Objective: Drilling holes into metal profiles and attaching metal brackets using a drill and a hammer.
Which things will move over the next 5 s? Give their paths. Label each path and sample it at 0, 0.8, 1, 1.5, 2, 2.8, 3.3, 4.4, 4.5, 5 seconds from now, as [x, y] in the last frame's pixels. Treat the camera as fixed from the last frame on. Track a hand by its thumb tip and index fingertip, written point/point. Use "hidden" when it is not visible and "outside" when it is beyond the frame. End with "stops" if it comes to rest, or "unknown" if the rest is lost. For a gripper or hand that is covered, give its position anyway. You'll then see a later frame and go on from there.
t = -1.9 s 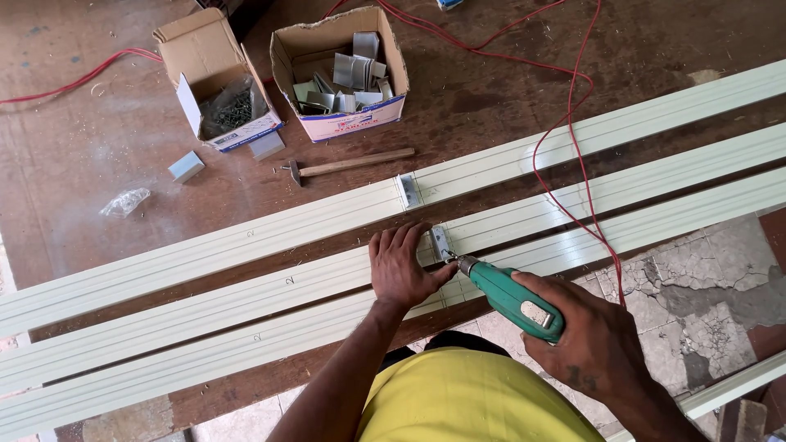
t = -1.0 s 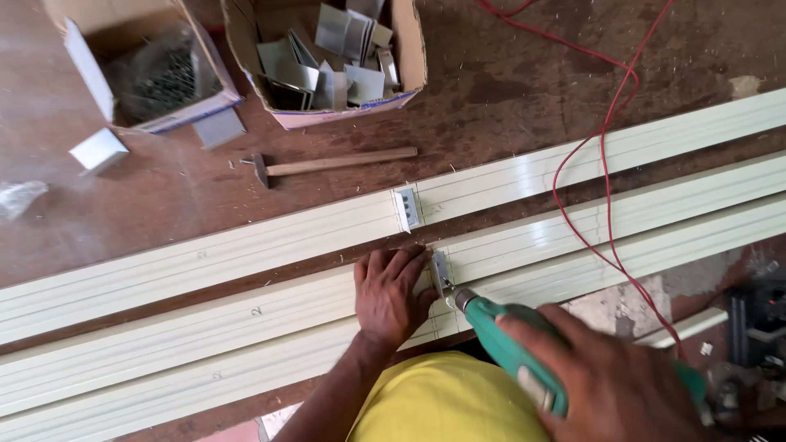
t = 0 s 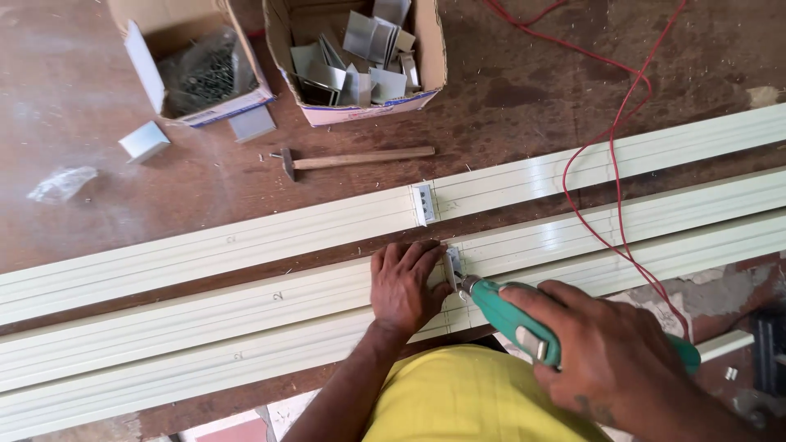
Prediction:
green corded electric drill: [526, 324] [527, 321] [527, 322] [518, 308] [515, 303] [510, 308] [507, 309] [515, 318] stops
small wooden-handled hammer: [350, 158] [350, 158] [350, 158] [350, 158] [350, 158] [350, 158] [350, 158] [318, 313] [349, 365] [392, 343]
left hand: [449, 289]/[439, 246] [478, 302]/[439, 249] [479, 301]/[439, 248] [473, 305]/[439, 245] [454, 289]/[444, 245] [452, 287]/[445, 242] [456, 288]/[445, 241] [269, 305]/[324, 278] [317, 380]/[346, 335] [392, 353]/[380, 326]
right hand: [544, 373]/[515, 287] [545, 371]/[519, 285] [546, 376]/[519, 284] [554, 366]/[493, 277] [550, 348]/[505, 269] [541, 358]/[496, 274] [549, 358]/[494, 275] [549, 366]/[501, 292] [548, 366]/[498, 291] [550, 370]/[503, 286]

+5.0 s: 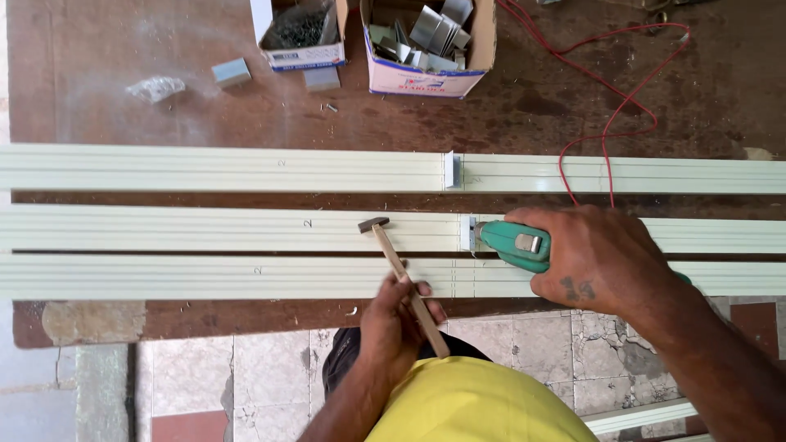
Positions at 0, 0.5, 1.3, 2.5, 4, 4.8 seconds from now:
green corded electric drill: [522, 244] [528, 244] [528, 246] [517, 232] [543, 244] [531, 247]
small wooden-handled hammer: [403, 277] [423, 267] [416, 251] [330, 113] [328, 104] [328, 104]
left hand: [402, 284]/[393, 264] [432, 300]/[425, 279] [429, 286]/[410, 244] [305, 101]/[314, 97] [423, 196]/[427, 191] [455, 248]/[454, 204]
right hand: [547, 288]/[515, 221] [559, 289]/[521, 222] [556, 289]/[525, 220] [558, 255]/[504, 205] [545, 288]/[543, 217] [539, 285]/[531, 219]

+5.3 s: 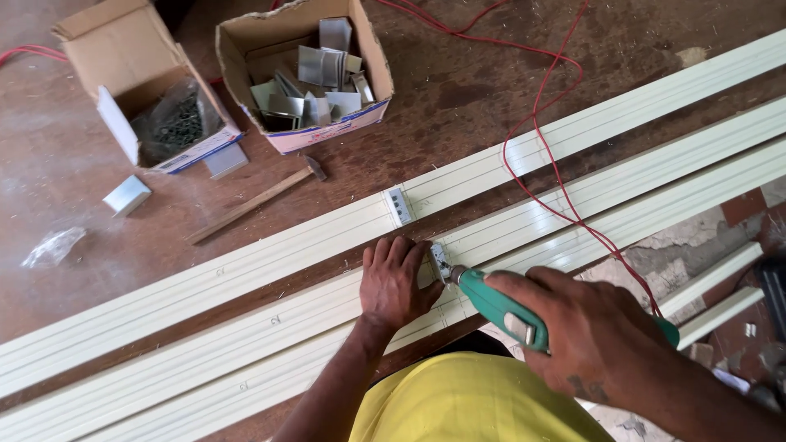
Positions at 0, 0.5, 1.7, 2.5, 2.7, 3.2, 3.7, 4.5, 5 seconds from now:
green corded electric drill: [510, 309] [507, 310] [502, 312] [493, 302] [491, 304] [487, 290] [543, 298] [518, 112] [518, 112]
small wooden-handled hammer: [259, 200] [259, 200] [259, 200] [259, 200] [259, 200] [259, 200] [259, 200] [268, 192] [350, 288]
left hand: [440, 286]/[425, 242] [436, 278]/[423, 239] [432, 264]/[421, 231] [428, 263]/[420, 228] [428, 263]/[420, 229] [428, 267]/[421, 233] [435, 292]/[416, 242] [257, 217]/[236, 190] [349, 302]/[346, 274]
right hand: [528, 353]/[500, 274] [525, 366]/[499, 304] [539, 371]/[513, 319] [522, 348]/[498, 312] [520, 354]/[498, 313] [513, 343]/[489, 283] [569, 359]/[526, 277] [509, 162]/[512, 111] [450, 372]/[441, 327]

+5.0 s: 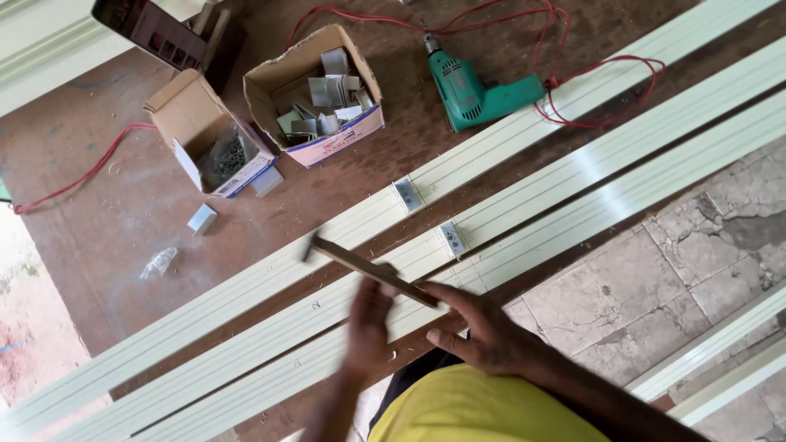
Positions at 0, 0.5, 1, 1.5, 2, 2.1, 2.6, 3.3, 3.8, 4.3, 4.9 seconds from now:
small wooden-handled hammer: [366, 268] [461, 300] [475, 292] [494, 289] [511, 260] [504, 260] [491, 264] [497, 260] [492, 263] [520, 252] [518, 270]
left hand: [378, 286]/[374, 262] [375, 300]/[337, 266] [381, 300]/[339, 270] stops
right hand: [442, 324]/[434, 288] [494, 349]/[484, 331] [484, 352]/[479, 331] [507, 355]/[496, 331] [530, 296]/[507, 296] [521, 299]/[498, 302] [535, 289]/[533, 306] [514, 296]/[495, 300] [515, 297]/[496, 300] [538, 288]/[518, 289] [541, 311]/[518, 313]

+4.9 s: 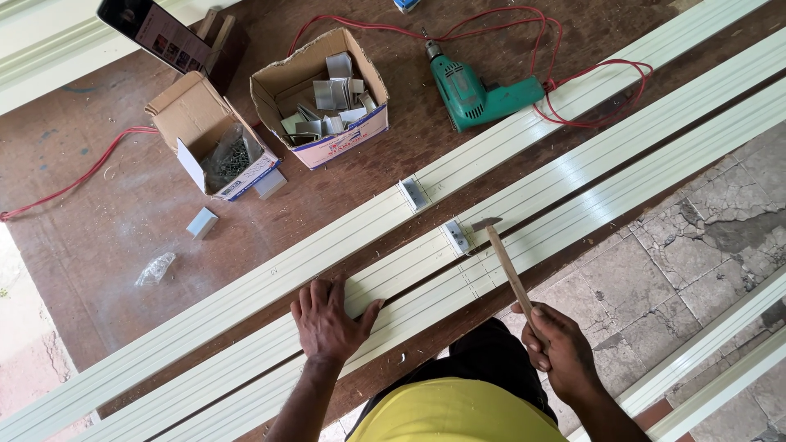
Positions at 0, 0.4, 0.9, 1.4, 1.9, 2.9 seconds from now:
small wooden-handled hammer: [511, 273] [521, 270] [515, 269] [496, 274] [504, 259] [465, 190]
left hand: [380, 306]/[340, 276] [381, 305]/[340, 275] [379, 304]/[340, 276] [380, 304]/[340, 275] [381, 304]/[341, 274] [358, 295]/[340, 282]
right hand: [536, 310]/[513, 313] [539, 312]/[514, 315] [538, 308]/[515, 311] [521, 308]/[502, 313] [527, 290]/[507, 296] [486, 205]/[484, 188]

